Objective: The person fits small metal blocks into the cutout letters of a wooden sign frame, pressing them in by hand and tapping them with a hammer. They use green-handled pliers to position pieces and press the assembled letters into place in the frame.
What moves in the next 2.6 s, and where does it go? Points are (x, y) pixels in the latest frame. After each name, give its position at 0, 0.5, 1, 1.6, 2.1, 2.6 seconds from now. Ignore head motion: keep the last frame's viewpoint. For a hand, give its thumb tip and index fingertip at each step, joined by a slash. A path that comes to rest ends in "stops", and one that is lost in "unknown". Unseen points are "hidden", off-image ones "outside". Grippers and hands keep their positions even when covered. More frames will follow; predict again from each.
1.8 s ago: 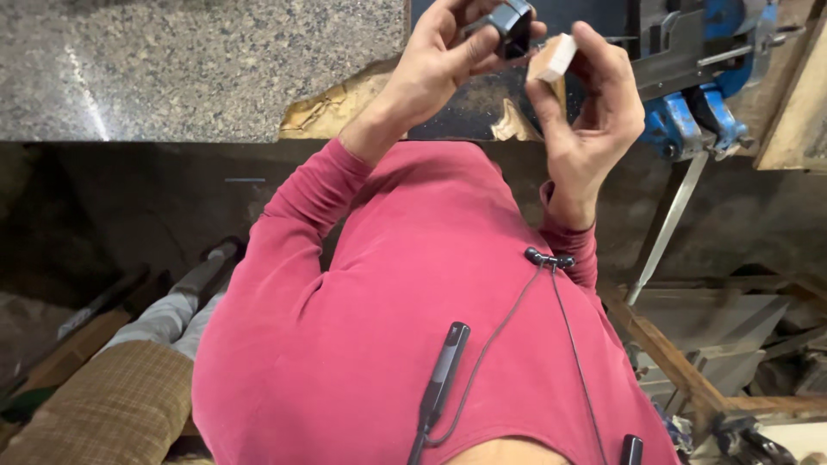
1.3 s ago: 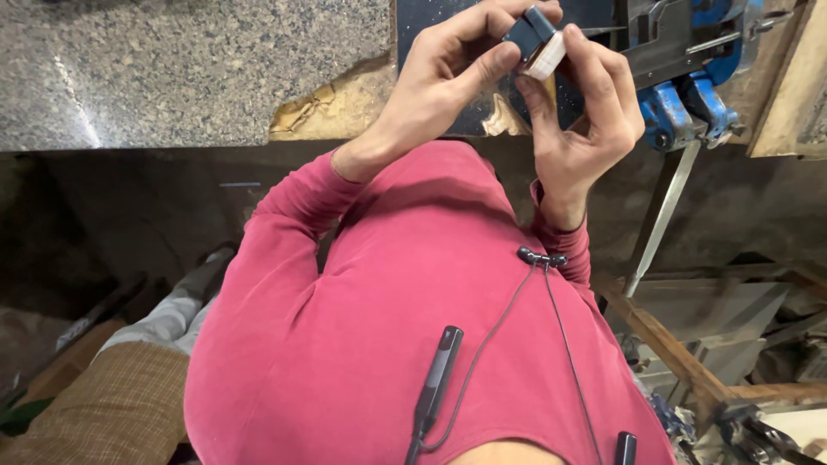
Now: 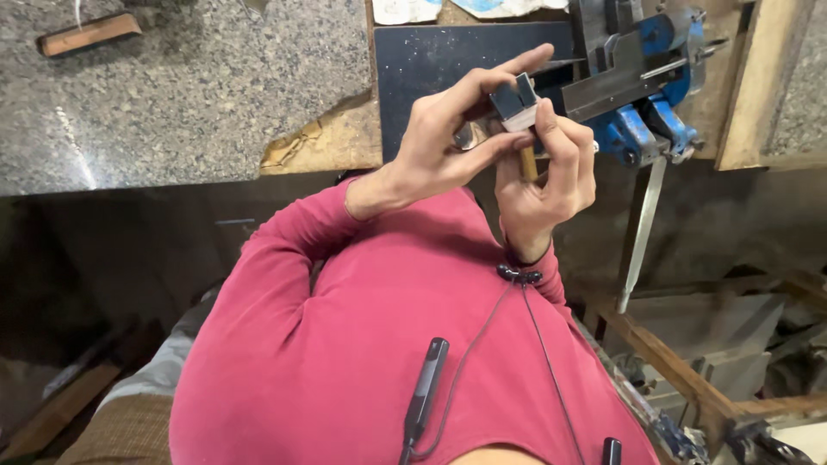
bent dark metal strip: (513, 97) (515, 80) (516, 96) (525, 70) (534, 76) (543, 139)
small wooden template block: (521, 119) (515, 103) (517, 111) (523, 90) (539, 90) (540, 156)
left hand: (517, 136)/(511, 93) (509, 121)/(532, 73) (513, 119)/(525, 84) (514, 102)/(521, 57) (515, 100)/(520, 62) (529, 148)/(530, 131)
right hand: (517, 127)/(548, 103) (518, 129)/(546, 73) (523, 118)/(539, 85) (517, 108)/(548, 67) (523, 112)/(559, 74) (525, 164)/(548, 114)

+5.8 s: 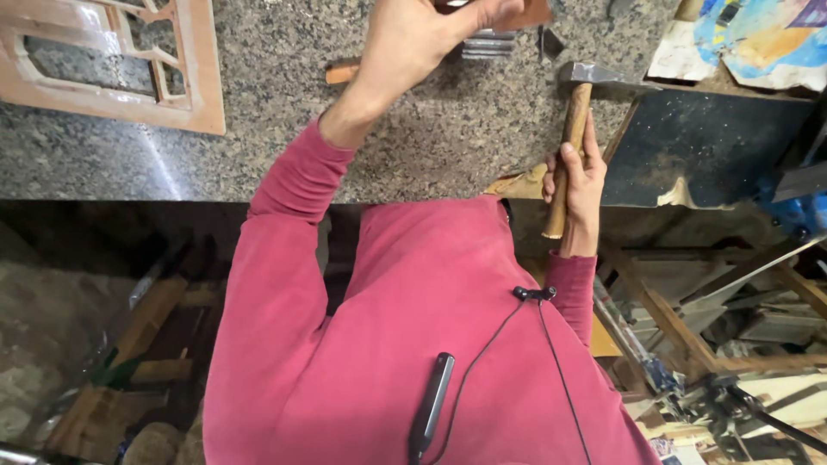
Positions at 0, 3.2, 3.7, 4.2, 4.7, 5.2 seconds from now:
bent dark metal strip: hidden hidden hidden (650, 175) (710, 225) (826, 246)
small wooden template block: (523, 13) hidden hidden (591, 97) (615, 128) (687, 143)
wooden-handled hammer: (572, 139) outside (598, 123) (590, 161) stops
left hand: (500, 5)/outside outside outside (620, 205)/(633, 163) (669, 252)/(687, 218) (798, 275)/(799, 245)
right hand: (565, 146)/(587, 110) (569, 25)/outside (595, 112)/(616, 72) (651, 211)/(683, 158) (711, 265)/(739, 218) outside

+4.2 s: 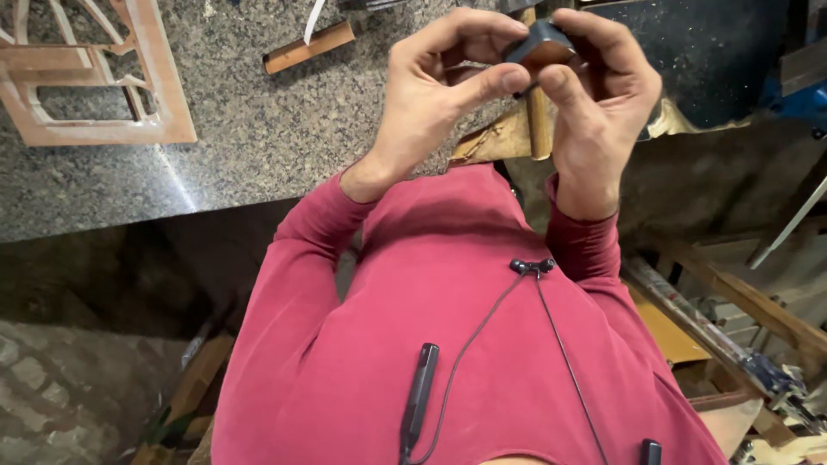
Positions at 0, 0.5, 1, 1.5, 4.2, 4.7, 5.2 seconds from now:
bent dark metal strip: (538, 37) (630, 77) (816, 91) outside hidden hidden hidden
small wooden template block: (548, 56) (621, 94) (790, 104) (802, 95) (655, 84) stops
steel lever of the blue bending machine: (791, 223) (791, 223) (791, 223) (791, 223) (701, 219) (703, 221) (772, 183)
left hand: (519, 78)/(517, 32) (598, 120)/(603, 79) (794, 131)/(786, 101) (801, 120)/(791, 98) unknown
right hand: (548, 72)/(572, 17) (645, 118)/(669, 68) outside (825, 130)/outside (705, 267)/(719, 268) (702, 268)/(717, 268) (747, 213)/(775, 213)

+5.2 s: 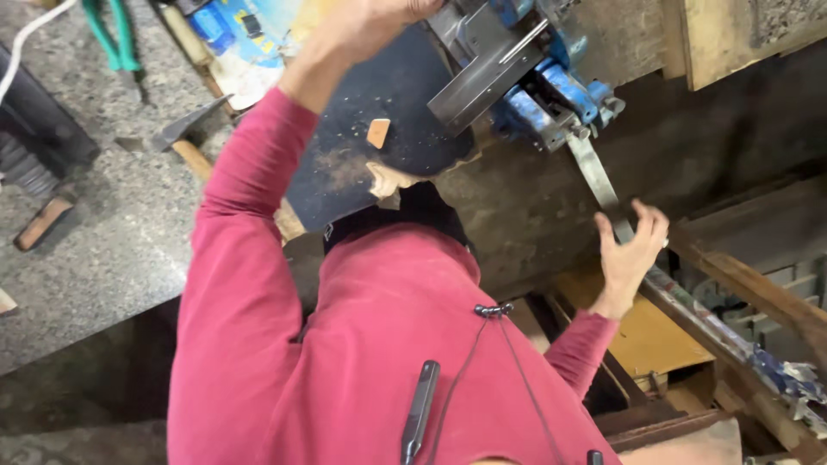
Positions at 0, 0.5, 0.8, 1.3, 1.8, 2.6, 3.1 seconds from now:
bent dark metal strip: hidden (368, 118) (323, 133) (345, 173) (360, 182) (364, 197) (367, 202)
small wooden template block: (377, 133) (394, 124) (403, 119) (410, 184) (443, 184) (449, 160) (457, 151)
steel lever of the blue bending machine: (598, 181) (614, 207) stops
left hand: outside/(415, 6) (348, 139)/(378, 77) (318, 158)/(326, 102) (327, 200)/(338, 149) (325, 201)/(345, 122) (340, 219)/(361, 216) (344, 225)/(358, 217)
right hand: (599, 215)/(630, 208) (377, 122)/(389, 97) (393, 136)/(398, 114) (378, 224)/(406, 194) (387, 237)/(441, 207) (375, 221)/(412, 212) (374, 219)/(407, 216)

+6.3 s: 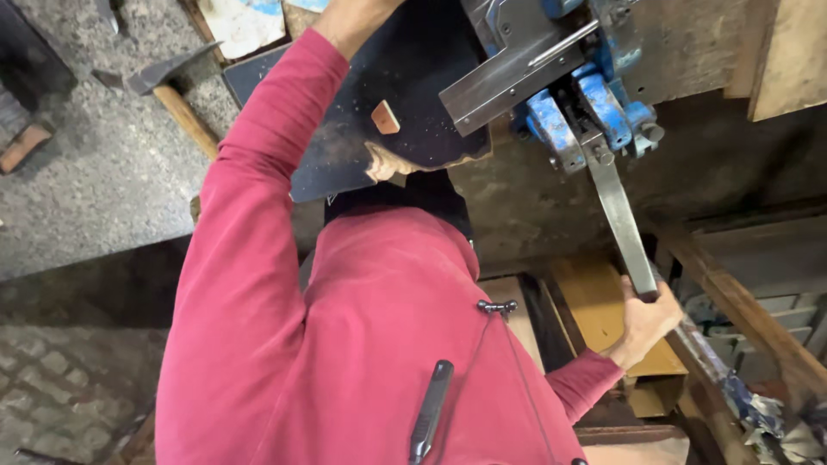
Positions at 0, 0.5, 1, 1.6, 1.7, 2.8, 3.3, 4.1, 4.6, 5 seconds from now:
bent dark metal strip: hidden hidden hidden (169, 98) (168, 114) (129, 229) (108, 197) (3, 297) (6, 382) outside
small wooden template block: (385, 118) (385, 118) (385, 118) (338, 131) (288, 152) (76, 306) (62, 270) outside outside outside
steel lever of the blue bending machine: (622, 220) (621, 212) (625, 194) (624, 216) stops
right hand: (622, 274)/(644, 276) (621, 272)/(642, 278) (613, 215)/(646, 215) (361, 101)/(361, 79) (326, 137)/(326, 101) (184, 232)/(133, 248) (171, 231)/(146, 201) (15, 335)/(32, 278) (13, 412)/outside (4, 403)/outside

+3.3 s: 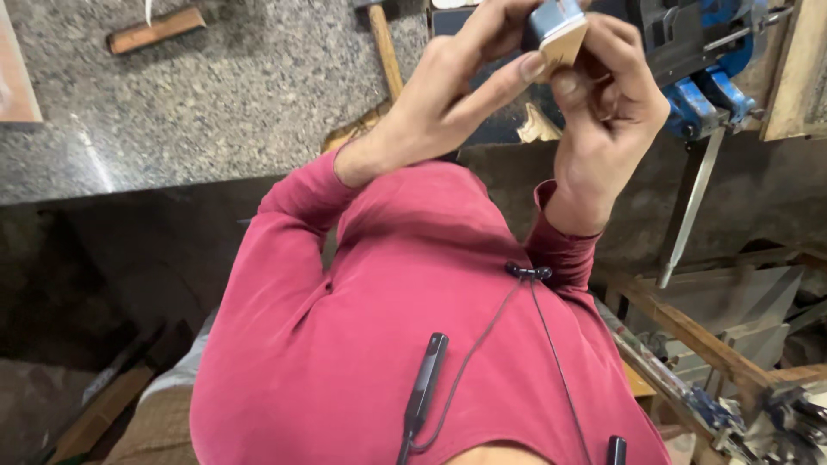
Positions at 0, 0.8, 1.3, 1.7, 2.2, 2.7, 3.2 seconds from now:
bent dark metal strip: (553, 18) (467, 67) (452, 147) (365, 165) (80, 237) outside outside
small wooden template block: (562, 45) (427, 60) (464, 178) (368, 206) (4, 287) outside outside
left hand: (534, 63)/(543, 8) (442, 96)/(419, 9) (435, 182)/(431, 114) (369, 211)/(354, 151) (107, 245)/(23, 226) outside outside
right hand: (553, 72)/(584, 28) (438, 116)/(499, 57) (436, 187)/(474, 96) (374, 198)/(402, 136) (133, 254)/(96, 195) outside outside

